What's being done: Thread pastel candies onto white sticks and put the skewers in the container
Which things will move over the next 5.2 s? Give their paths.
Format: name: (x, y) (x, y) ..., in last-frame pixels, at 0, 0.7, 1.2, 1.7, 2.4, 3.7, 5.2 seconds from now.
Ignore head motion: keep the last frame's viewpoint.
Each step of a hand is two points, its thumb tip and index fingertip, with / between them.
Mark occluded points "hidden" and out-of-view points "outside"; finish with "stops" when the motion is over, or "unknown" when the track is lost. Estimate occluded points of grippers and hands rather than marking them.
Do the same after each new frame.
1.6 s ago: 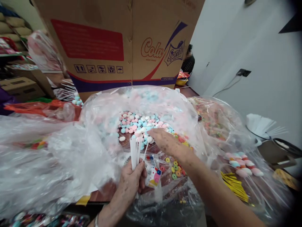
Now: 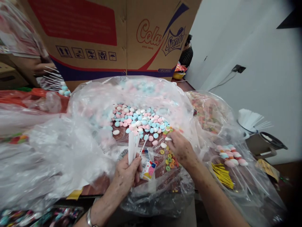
white candy skewer stick: (143, 148) (143, 147) (143, 148) (144, 147) (144, 147) (149, 148) (145, 152)
pink and white candy: (168, 139) (159, 144) (159, 145) (160, 146) (164, 141) (159, 135) (145, 151)
right hand: (169, 142)/(165, 143) (162, 146)/(159, 145) (162, 146)/(160, 149) (161, 148)/(159, 148) (164, 144)/(164, 144) (159, 133)/(160, 133) (153, 149)/(146, 143)

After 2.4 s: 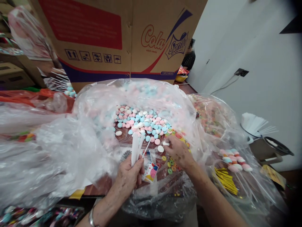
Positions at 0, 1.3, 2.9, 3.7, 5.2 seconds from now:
pink and white candy: (166, 143) (161, 137) (147, 152) (148, 151) hidden
right hand: (166, 146)/(166, 146) (161, 135)/(162, 135) (156, 151)/(148, 144) (168, 155)/(166, 158) (161, 143)/(156, 137)

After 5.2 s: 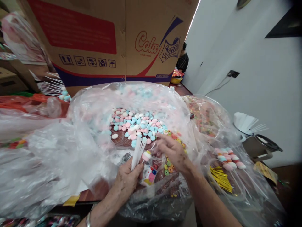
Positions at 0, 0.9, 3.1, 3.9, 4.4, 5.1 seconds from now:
bundle of white sticks: hidden (134, 152) (140, 154) (139, 153) (136, 153) (132, 151)
yellow gummy ring: hidden (146, 150) (151, 153) (149, 152) (147, 152) (142, 152)
blue and white candy: hidden (159, 150) (159, 143) (155, 144) (152, 146) (144, 148)
right hand: (157, 144)/(152, 139) (162, 148)/(159, 151) (159, 143)/(160, 141) (155, 145)/(152, 140) (154, 148)/(147, 141) (161, 137)/(157, 138)

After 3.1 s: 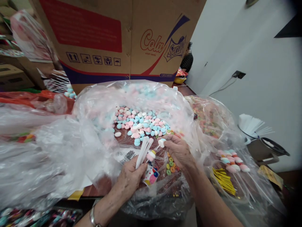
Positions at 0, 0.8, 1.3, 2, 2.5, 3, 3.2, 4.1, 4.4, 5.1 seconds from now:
bundle of white sticks: (143, 153) (142, 152) (139, 151) (135, 150) (130, 142) (125, 142) (126, 147) (129, 154) stops
white candy skewer stick: (153, 153) (151, 152) (149, 151) (145, 150) (143, 140) (140, 138) (140, 144) (143, 153) stops
pink and white candy: (151, 156) (149, 155) (147, 155) (143, 154) (140, 144) (137, 143) (138, 150) (140, 158) stops
yellow gummy ring: (153, 152) (152, 151) (149, 151) (145, 151) (142, 140) (139, 138) (139, 145) (143, 154) stops
blue and white candy: (162, 143) (158, 143) (155, 145) (147, 146) (145, 137) (141, 133) (141, 140) (145, 149) stops
right hand: (162, 142)/(163, 140) (158, 144)/(155, 139) (157, 147)/(150, 140) (164, 136)/(160, 138) (166, 137)/(161, 136) (169, 151)/(164, 151) (163, 148)/(159, 150) (165, 150)/(162, 153) stops

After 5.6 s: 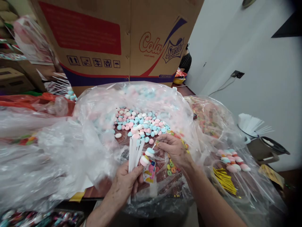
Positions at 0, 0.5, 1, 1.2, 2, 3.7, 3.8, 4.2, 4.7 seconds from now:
bundle of white sticks: (135, 155) (136, 155) (136, 155) (131, 155) (128, 156) (134, 155) stops
white candy skewer stick: (148, 156) (148, 156) (147, 160) (144, 156) (142, 154) (146, 155) stops
blue and white candy: (150, 153) (151, 153) (150, 158) (146, 152) (143, 151) (148, 152) (148, 151) stops
yellow-green gummy ring: (157, 144) (156, 143) (152, 154) (149, 148) (146, 145) (151, 147) (150, 147) (149, 147) hidden
blue and pink candy: hidden hidden hidden hidden (153, 140) (155, 138) (154, 140) (152, 142) (148, 147)
left hand: (145, 164)/(141, 173) (146, 164)/(142, 171) (146, 164)/(142, 172) (142, 162)/(139, 175) (140, 161)/(137, 175) (146, 160)/(140, 171) unknown
right hand: (157, 143)/(157, 142) (156, 144)/(155, 141) (152, 155)/(148, 153) (155, 138)/(151, 136) (152, 141)/(150, 139) (155, 138)/(153, 134) (154, 139)/(153, 135) (152, 143)/(149, 137) (150, 149)/(143, 143)

